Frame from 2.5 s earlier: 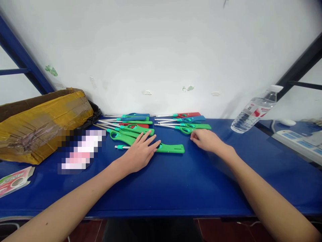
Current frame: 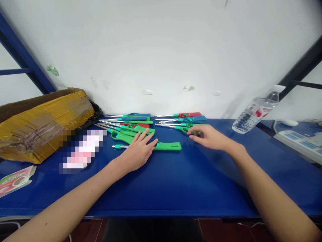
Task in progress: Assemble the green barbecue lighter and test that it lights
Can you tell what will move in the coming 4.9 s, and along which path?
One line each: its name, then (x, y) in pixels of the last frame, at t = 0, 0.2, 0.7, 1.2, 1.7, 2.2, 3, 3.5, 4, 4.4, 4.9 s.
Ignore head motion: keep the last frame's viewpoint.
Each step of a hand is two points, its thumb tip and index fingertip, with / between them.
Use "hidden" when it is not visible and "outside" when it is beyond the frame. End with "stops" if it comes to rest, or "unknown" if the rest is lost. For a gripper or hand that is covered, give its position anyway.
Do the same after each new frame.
small screwdriver with red and blue handle: (205, 142) (204, 142) (205, 143) (192, 128) stops
right hand: (190, 137)/(188, 137) (197, 139)/(197, 136) (194, 140)/(195, 141) (198, 114)/(189, 119) (198, 115)/(190, 120) (197, 114)/(193, 119) (195, 118)/(189, 123) stops

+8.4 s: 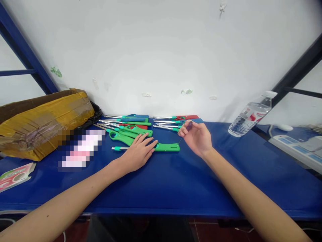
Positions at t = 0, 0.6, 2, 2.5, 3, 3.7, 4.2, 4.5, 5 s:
small screwdriver with red and blue handle: (188, 130) (183, 130) (182, 131) (183, 129) (181, 131) (182, 129) (181, 132) (183, 130) (181, 133)
right hand: (192, 122)/(188, 126) (186, 119)/(184, 123) (183, 121)/(185, 126) (184, 116)/(182, 125) (181, 121)/(182, 126) (183, 119)/(181, 126) (181, 124)/(182, 125) (185, 120)/(183, 122) (181, 130)/(181, 128)

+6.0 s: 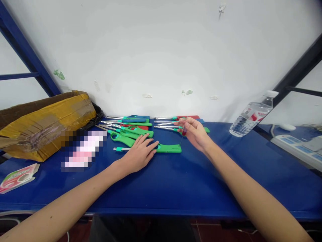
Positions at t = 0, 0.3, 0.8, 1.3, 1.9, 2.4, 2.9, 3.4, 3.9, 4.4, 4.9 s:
right hand: (184, 123)/(184, 125) (184, 121)/(183, 125) (186, 120)/(181, 126) (183, 125)/(181, 129) (187, 120)/(185, 129) (183, 124)/(177, 129) (186, 119)/(181, 128) (184, 123)/(179, 128) (186, 119)/(181, 126) (181, 126)/(180, 128) (186, 119)/(179, 127)

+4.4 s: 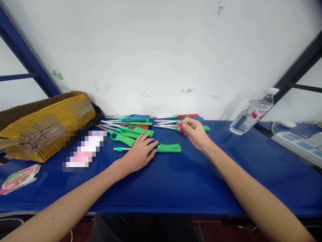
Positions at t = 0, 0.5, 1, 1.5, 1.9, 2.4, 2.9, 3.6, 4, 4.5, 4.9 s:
right hand: (181, 124)/(180, 126) (186, 117)/(179, 126) (183, 123)/(179, 124) (181, 120)/(178, 125) (184, 117)/(178, 126) (183, 122)/(177, 125) (185, 118)/(186, 124) (185, 118)/(178, 125) (183, 120)/(177, 124) (186, 117)/(184, 123) (187, 116)/(190, 129)

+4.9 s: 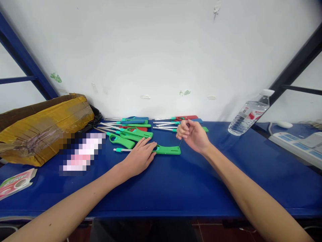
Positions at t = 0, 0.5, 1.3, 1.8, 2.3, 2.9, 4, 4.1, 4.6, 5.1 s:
small screwdriver with red and blue handle: (184, 132) (182, 131) (181, 134) (180, 132) (183, 132) (179, 134) (172, 131) (170, 131) (172, 135) (166, 133)
left hand: (155, 153)/(158, 146) (155, 153)/(158, 146) (157, 155)/(158, 149) (158, 156)/(156, 149) (157, 156)/(157, 150) (158, 157)/(157, 151) (159, 158)/(157, 152) (158, 158)/(157, 152) (158, 158)/(155, 154) (156, 152)/(157, 143)
right hand: (185, 118)/(189, 131) (184, 118)/(180, 127) (178, 125)/(176, 130) (182, 121)/(177, 127) (186, 117)/(182, 121) (176, 123)/(173, 126) (174, 129)/(173, 128) (174, 131)/(173, 129) (177, 137)/(173, 134) (167, 153)/(156, 143)

